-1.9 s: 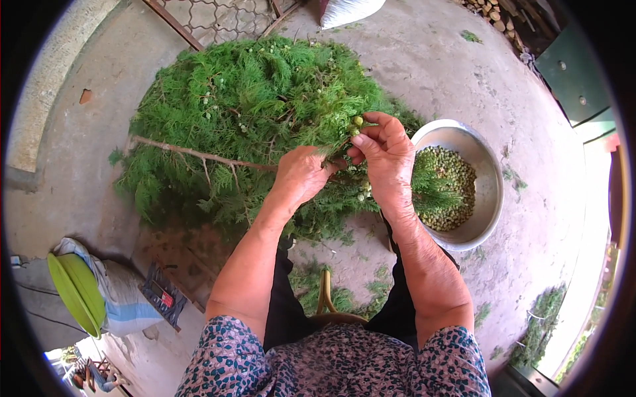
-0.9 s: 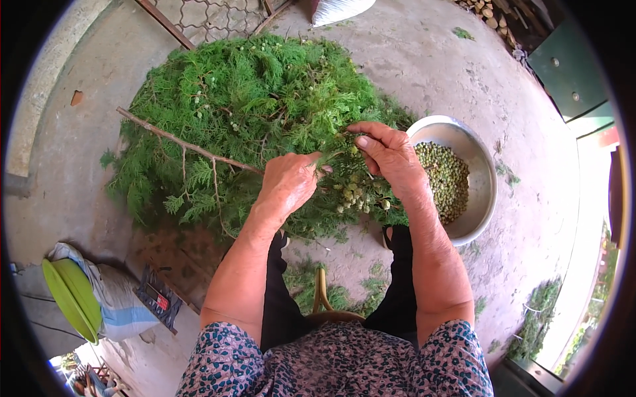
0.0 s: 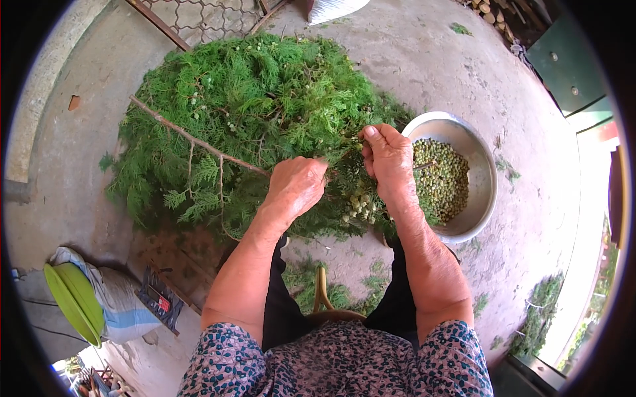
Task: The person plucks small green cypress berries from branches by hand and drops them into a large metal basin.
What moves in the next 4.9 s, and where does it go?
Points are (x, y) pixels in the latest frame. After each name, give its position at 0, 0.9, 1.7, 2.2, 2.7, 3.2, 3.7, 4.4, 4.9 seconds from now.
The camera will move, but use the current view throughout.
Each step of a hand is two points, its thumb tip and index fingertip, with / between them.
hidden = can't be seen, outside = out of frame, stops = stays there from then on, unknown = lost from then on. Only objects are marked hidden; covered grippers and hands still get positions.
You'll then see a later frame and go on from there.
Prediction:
left hand: (331, 179)/(320, 180) (327, 180)/(320, 172) (306, 179)/(315, 171) (310, 177)/(319, 173) (311, 183)/(319, 176) (319, 194)/(324, 173) (316, 178)/(319, 177) (314, 178)/(300, 171) (307, 173)/(299, 168)
right hand: (366, 128)/(360, 137) (389, 125)/(385, 128) (401, 118)/(395, 119) (356, 156)/(349, 143) (411, 114)/(399, 118) (362, 159)/(365, 163) (442, 111)/(433, 120) (367, 163)/(369, 156) (360, 163)/(355, 152)

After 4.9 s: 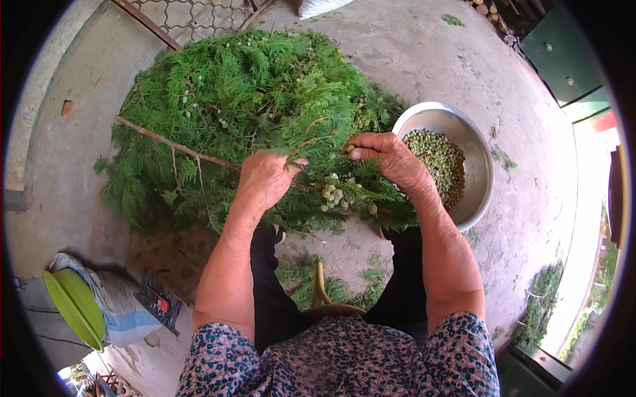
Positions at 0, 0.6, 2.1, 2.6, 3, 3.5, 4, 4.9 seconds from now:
cypress branch with berry clusters: (293, 179) (295, 173) (310, 144) (256, 154) (255, 226) (252, 258) (282, 260) (293, 254)
left hand: (298, 168)/(290, 163) (299, 164)/(303, 151) (297, 122)/(305, 114) (256, 119)/(236, 124) (283, 198)/(248, 201) (281, 272)/(262, 217) (298, 260)/(283, 233) (312, 250)/(303, 238)
right hand: (351, 156)/(346, 145) (386, 127)/(381, 130) (489, 149)/(492, 136) (475, 177)/(478, 166) (372, 212)/(385, 190) (361, 223)/(366, 212) (455, 212)/(457, 198) (353, 245)/(357, 233)

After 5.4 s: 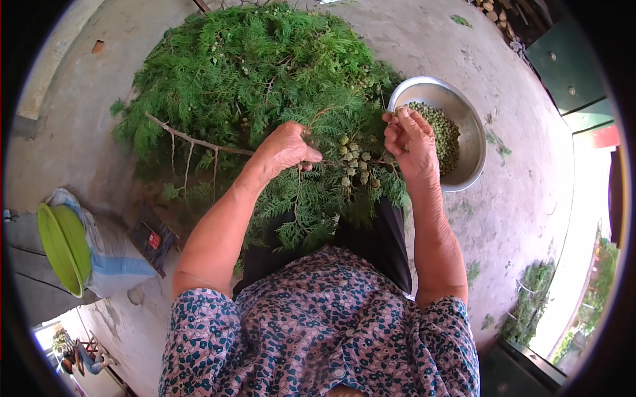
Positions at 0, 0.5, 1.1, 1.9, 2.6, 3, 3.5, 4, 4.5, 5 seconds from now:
cypress branch with berry clusters: (300, 162) (306, 164) (306, 164) (308, 164) (304, 162) (304, 158) (303, 165) (299, 155) (81, 222) (150, 147)
left hand: (321, 156)/(312, 147) (324, 162)/(316, 149) (322, 159)/(311, 146) (337, 161)/(329, 142) (334, 147)/(306, 141) (334, 147)/(308, 143) (328, 168)/(315, 145) (325, 157)/(317, 135) (62, 305)/(67, 308) (151, 156)/(135, 151)
right hand: (404, 109)/(398, 113) (348, 145)/(353, 137) (415, 111)/(406, 113) (353, 139)/(352, 139) (401, 109)/(387, 113) (375, 138)/(374, 135) (368, 148)/(368, 138) (396, 120)/(393, 123) (434, 130)/(425, 134) (439, 136)/(433, 135)

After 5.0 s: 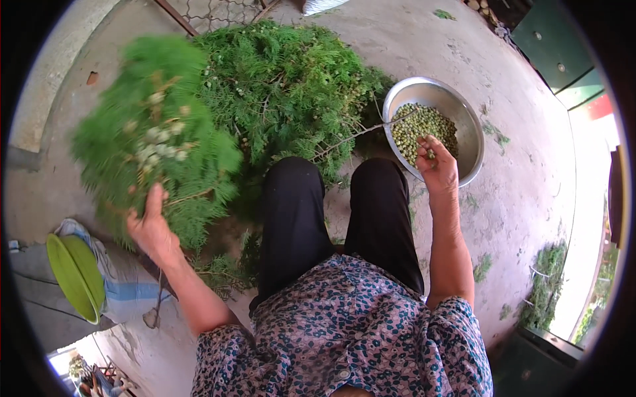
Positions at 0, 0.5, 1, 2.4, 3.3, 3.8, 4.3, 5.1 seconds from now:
cypress branch with berry clusters: (154, 179) (250, 164) (288, 165) (299, 168) (226, 191) (174, 216) (166, 210) (157, 223)
left hand: (157, 188)/(140, 183) (254, 162)/(243, 150) (299, 169)/(292, 156) (303, 169)/(283, 157) (217, 196)/(196, 182) (180, 212)/(164, 203) (187, 202)/(179, 205) (174, 219)/(168, 222)
right hand: (435, 138)/(428, 138) (370, 139)/(372, 120) (368, 134)/(372, 131) (490, 148)/(481, 143) (464, 170)/(461, 166) (445, 161)/(447, 158) (446, 153)/(446, 151) (444, 138)/(444, 135)

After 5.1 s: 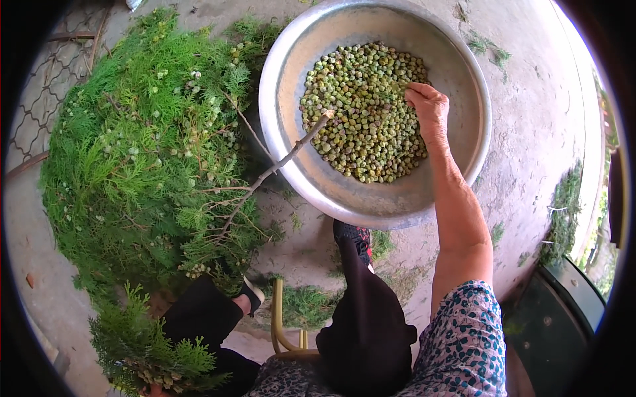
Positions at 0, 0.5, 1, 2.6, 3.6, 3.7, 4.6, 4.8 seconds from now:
cypress branch with berry clusters: (151, 359) (155, 362) (157, 360) (232, 316) (216, 314) stops
small cypress sprig with berries: (395, 91) (382, 94) (381, 93) outside (216, 378) (216, 379) (206, 388) (212, 386)
left hand: (158, 375)/(156, 370) (155, 370)/(151, 366) (151, 368)/(144, 364) (231, 371)/(196, 342) (203, 385)/(202, 376) (205, 385)/(203, 377) (199, 396)/(203, 386) (211, 392)/(214, 385)
right hand: (408, 92)/(407, 86) (387, 97)/(387, 89) (387, 99)/(389, 100) outside (218, 392)/(217, 388) (218, 393)/(217, 389) outside outside

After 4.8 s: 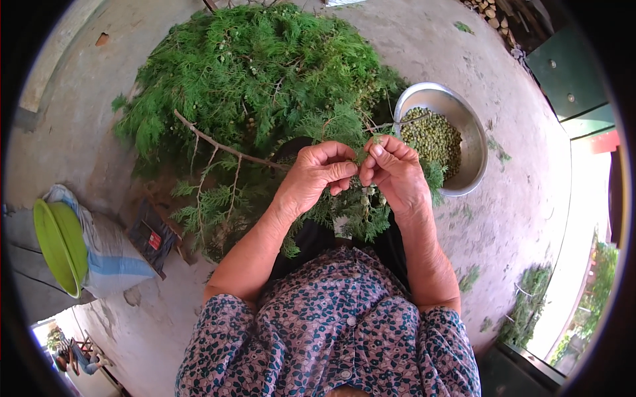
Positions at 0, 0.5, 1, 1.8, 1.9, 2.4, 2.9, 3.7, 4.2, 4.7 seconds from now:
cypress branch with berry clusters: (294, 175) (294, 175) (294, 175) (294, 175) (294, 175) (294, 175) (324, 167) (330, 114) (349, 83) (331, 78)
small handful of green berries: hidden (326, 150) (342, 153) (470, 141) hidden hidden hidden hidden hidden hidden
left hand: (353, 161)/(357, 160) (305, 121)/(337, 129) (310, 133)/(348, 131) (334, 160)/(341, 152) (338, 174)/(340, 165) (343, 208)/(343, 201) (342, 170)/(352, 172) (339, 105)/(359, 108) (372, 59)/(386, 65) (358, 45)/(374, 49)
right hand: (376, 144)/(371, 150) (394, 235)/(386, 225) (365, 182)/(351, 175) (493, 158)/(465, 147) (476, 160)/(459, 149) (393, 168)/(394, 156) (386, 156)/(388, 147) (393, 127)/(395, 116) (423, 81)/(425, 75) (432, 61)/(429, 69)

